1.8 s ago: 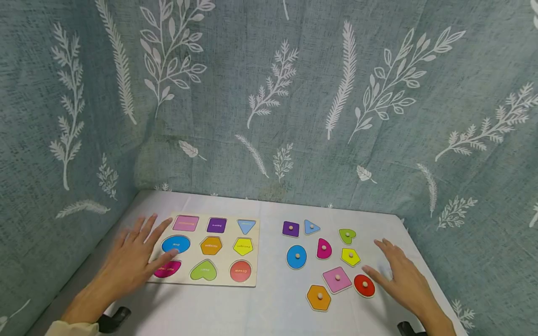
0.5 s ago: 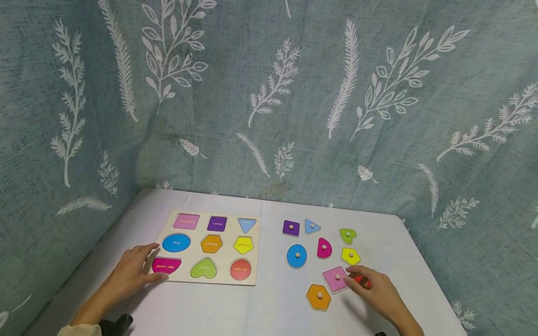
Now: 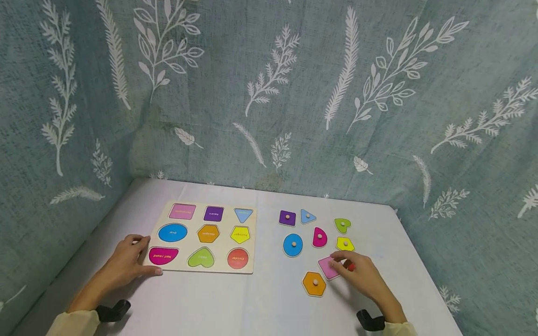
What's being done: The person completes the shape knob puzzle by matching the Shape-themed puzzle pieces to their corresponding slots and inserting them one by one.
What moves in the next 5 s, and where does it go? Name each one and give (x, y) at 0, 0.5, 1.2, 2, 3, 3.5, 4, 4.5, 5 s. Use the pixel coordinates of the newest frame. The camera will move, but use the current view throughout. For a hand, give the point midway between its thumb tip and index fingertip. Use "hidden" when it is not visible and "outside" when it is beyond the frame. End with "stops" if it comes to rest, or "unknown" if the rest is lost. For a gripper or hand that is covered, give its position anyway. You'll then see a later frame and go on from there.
red circle puzzle piece: (352, 268) (352, 268) (353, 271) (353, 273) (355, 272) (354, 267) (341, 258) (329, 252) (319, 248)
right hand: (322, 260) (310, 264) (327, 262) (348, 270) (349, 272) (350, 268) (336, 258) (324, 253) (313, 249)

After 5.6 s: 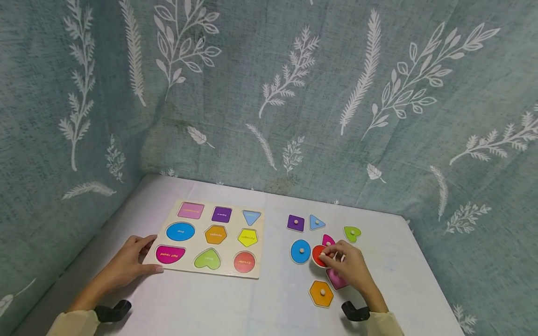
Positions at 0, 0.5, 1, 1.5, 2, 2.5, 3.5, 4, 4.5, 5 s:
red circle puzzle piece: (320, 256) (310, 252) (300, 250) (292, 249) (282, 247) (271, 248) (246, 257) (243, 262) stops
right hand: (314, 255) (304, 252) (294, 251) (286, 248) (276, 246) (265, 247) (241, 256) (238, 262) (238, 262) (245, 259)

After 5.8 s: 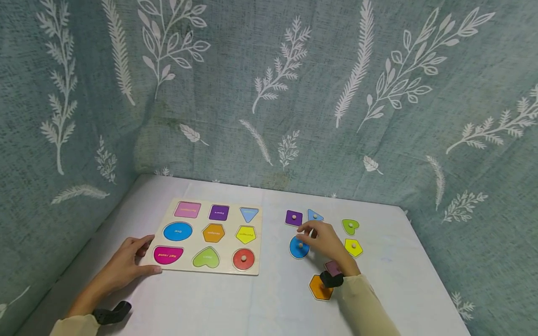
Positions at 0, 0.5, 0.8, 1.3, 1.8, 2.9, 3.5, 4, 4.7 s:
green heart puzzle piece: (351, 227) (351, 227) (351, 227) (351, 227) (349, 226) (352, 226) (354, 227) (345, 230) (333, 231)
right hand: (290, 234) (312, 229) (321, 227) (331, 224) (339, 225) (343, 226) (346, 226) (337, 230) (325, 230)

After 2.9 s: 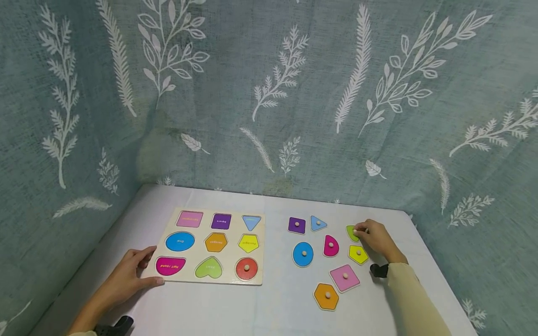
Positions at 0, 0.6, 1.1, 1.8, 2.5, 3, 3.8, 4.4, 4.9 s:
green heart puzzle piece: (355, 232) (356, 233) (347, 236) (335, 238) (321, 241) (309, 241) (294, 243) (278, 246) (265, 252)
right hand: (346, 232) (350, 232) (340, 236) (328, 237) (315, 240) (302, 239) (287, 241) (271, 245) (258, 250)

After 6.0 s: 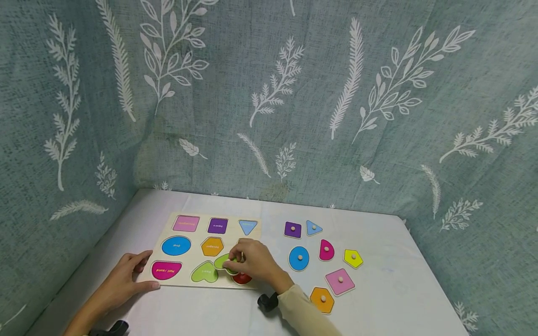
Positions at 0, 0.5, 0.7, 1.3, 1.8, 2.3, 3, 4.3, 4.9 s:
green heart puzzle piece: (226, 263) (212, 268) (209, 270) (204, 273) stops
right hand: (221, 263) (209, 267) (206, 269) (198, 273) (197, 272) (203, 268) (254, 240) (317, 244) (319, 249)

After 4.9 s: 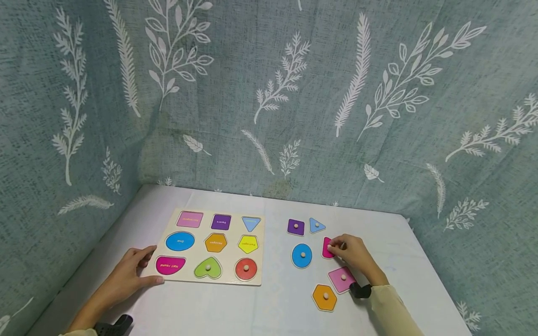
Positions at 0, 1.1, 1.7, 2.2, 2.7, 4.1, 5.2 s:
magenta semicircle puzzle piece: (330, 247) (317, 247) (295, 250) (281, 249) (256, 251) (187, 267) (166, 267)
right hand: (322, 247) (311, 247) (290, 248) (277, 248) (253, 248) (187, 264) (164, 264)

